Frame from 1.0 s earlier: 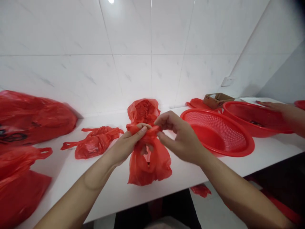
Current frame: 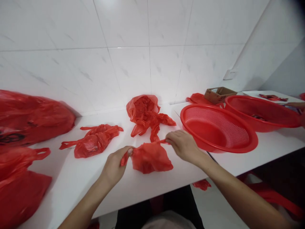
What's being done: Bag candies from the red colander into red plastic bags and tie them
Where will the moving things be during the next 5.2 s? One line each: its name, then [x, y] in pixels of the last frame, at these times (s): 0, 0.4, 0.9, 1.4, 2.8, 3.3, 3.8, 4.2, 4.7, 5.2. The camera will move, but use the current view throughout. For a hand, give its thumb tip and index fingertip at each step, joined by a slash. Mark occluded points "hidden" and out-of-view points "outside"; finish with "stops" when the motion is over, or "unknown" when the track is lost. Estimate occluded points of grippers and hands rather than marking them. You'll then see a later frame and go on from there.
small red plastic bag: [152, 158] [153, 158] [151, 158] [152, 156] [147, 155] [124, 155] [93, 153] [94, 152] [98, 147] hidden
left hand: [132, 152]/[137, 154] [140, 146]/[143, 147] [141, 143]/[141, 147] [141, 144]/[141, 145] [135, 146]/[133, 137] [119, 149]/[120, 152] [88, 146]/[90, 143] [93, 143]/[94, 141] [91, 139]/[93, 137] unknown
right hand: [168, 139]/[168, 143] [162, 140]/[162, 143] [164, 139]/[165, 140] [163, 139]/[164, 140] [165, 139]/[165, 142] [176, 132]/[176, 136] [170, 135]/[171, 138] [168, 136]/[170, 139] [167, 136]/[169, 140] [165, 136]/[168, 140]

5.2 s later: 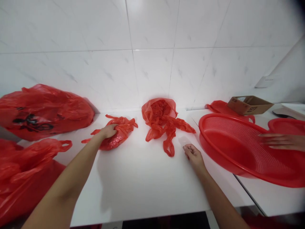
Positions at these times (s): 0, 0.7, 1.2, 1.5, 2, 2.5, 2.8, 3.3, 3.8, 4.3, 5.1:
small red plastic bag: hidden hidden [107, 159] [109, 146] [115, 142] [121, 166] [119, 186] [120, 173] [110, 146] [108, 136] [113, 138]
knotted red plastic bag: hidden hidden [122, 140] [123, 135] [127, 131] [136, 150] [134, 170] [115, 155] [118, 133] [121, 127] [122, 125]
small red plastic bag: [169, 139] [169, 139] [169, 139] [169, 139] [169, 139] [169, 139] [169, 139] [169, 139] [169, 139] [170, 138] [175, 168]
right hand: [184, 146]/[185, 150] [183, 146]/[184, 150] [183, 146]/[184, 150] [183, 146]/[184, 151] [183, 146]/[184, 150] [162, 140]/[160, 143] [130, 158]/[131, 156] [123, 150]/[121, 148] [170, 148]/[169, 143] [174, 149]/[172, 149] [179, 191]/[175, 192]

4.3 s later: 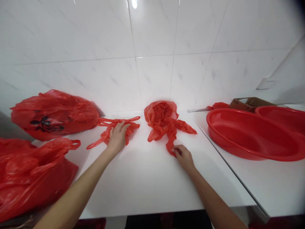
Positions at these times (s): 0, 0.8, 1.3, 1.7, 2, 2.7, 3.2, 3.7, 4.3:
small red plastic bag: [171, 137] [173, 164] [192, 166] [208, 176] [173, 178] [167, 174] [175, 170] [167, 180] [162, 180]
red plastic colander: [255, 134] [255, 134] [255, 134] [255, 134] [255, 134] [255, 134] [255, 134] [255, 134] [252, 142]
left hand: [122, 137]/[129, 126] [161, 165]/[150, 149] [158, 165]/[161, 165] [168, 170]/[167, 174] [170, 184]/[166, 185] [134, 166]/[130, 172] [152, 177]/[155, 172] [146, 168]/[147, 167] [136, 170]/[140, 162]
right hand: [175, 149]/[173, 149] [179, 188]/[175, 188] [230, 177]/[229, 175] [192, 186]/[185, 181] [182, 180]/[179, 181] [186, 182]/[184, 162] [190, 166]/[194, 168] [186, 177]/[178, 170] [230, 154]/[224, 147]

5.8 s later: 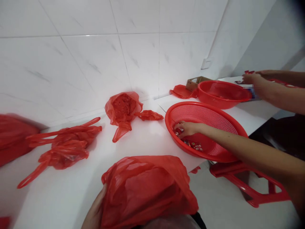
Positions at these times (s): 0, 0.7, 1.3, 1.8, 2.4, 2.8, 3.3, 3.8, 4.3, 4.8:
small red plastic bag: [147, 190] [153, 186] [155, 186] [156, 185] [150, 178] [150, 174] [148, 174] [140, 178] [144, 174] [142, 175]
red plastic colander: [206, 132] [206, 132] [206, 132] [206, 132] [206, 132] [206, 132] [206, 132] [206, 132] [206, 132] [208, 126]
handful of wrapped candies: [180, 130] [180, 127] [181, 124] [181, 111] [154, 162] [148, 170] stops
handful of wrapped candies: [194, 146] [194, 146] [194, 146] [194, 146] [194, 146] [194, 146] [188, 135] [138, 160] [135, 175] [135, 175]
left hand: [113, 188]/[115, 173] [123, 182]/[125, 177] [123, 183]/[125, 177] [123, 180]/[125, 175] [126, 174]/[132, 163] [115, 179]/[121, 166] [116, 181]/[120, 168] [115, 175]/[122, 164] [108, 179]/[116, 167] [108, 179]/[110, 169]
right hand: [179, 139]/[174, 131] [182, 127]/[183, 127] [180, 129]/[178, 122] [182, 110]/[180, 109] [156, 170]/[148, 157] [177, 136]/[174, 123] [187, 136]/[184, 132] [144, 160]/[135, 160] [160, 148]/[152, 139] [186, 143]/[182, 135]

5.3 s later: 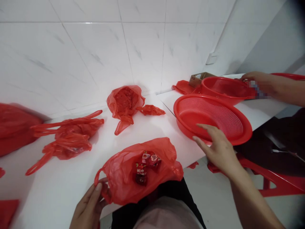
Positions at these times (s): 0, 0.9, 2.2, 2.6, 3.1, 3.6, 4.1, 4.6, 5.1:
small red plastic bag: [141, 170] [143, 176] hidden [90, 190] [117, 164] [128, 167] [134, 164] [137, 150] [136, 148]
left hand: [103, 184]/[106, 178] [110, 185]/[112, 180] [118, 142]/[126, 122] [108, 121]/[116, 138] [113, 149]/[123, 148] [106, 160]/[112, 161] [125, 149]/[130, 152] [125, 142]/[123, 143] [117, 147]/[118, 148]
right hand: [194, 139]/[194, 130] [177, 167]/[169, 148] [84, 119]/[71, 104] [120, 132]/[117, 128] [126, 135]/[117, 131] [151, 144]/[151, 147] [144, 144]/[146, 146] [148, 133]/[150, 134] [153, 132]/[155, 134]

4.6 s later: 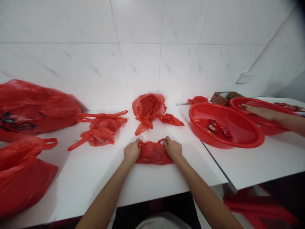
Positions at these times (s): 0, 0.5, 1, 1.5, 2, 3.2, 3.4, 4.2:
small red plastic bag: [153, 153] [152, 150] [159, 154] [117, 158] [97, 145] stops
small red plastic bag: [144, 125] [144, 125] [144, 125] [144, 125] [144, 125] [142, 168] [141, 160] [156, 154]
left hand: [142, 142]/[139, 143] [135, 145]/[135, 146] [148, 145]/[149, 137] [115, 150]/[116, 149] [103, 157]/[103, 157] [139, 162]/[141, 152] [142, 157]/[142, 157] [133, 157]/[134, 154]
right hand: [165, 139]/[166, 141] [170, 140]/[170, 142] [171, 139]/[170, 143] [174, 140]/[174, 138] [173, 141]/[172, 140] [138, 169]/[135, 169] [157, 154]/[158, 143] [190, 146]/[185, 140]

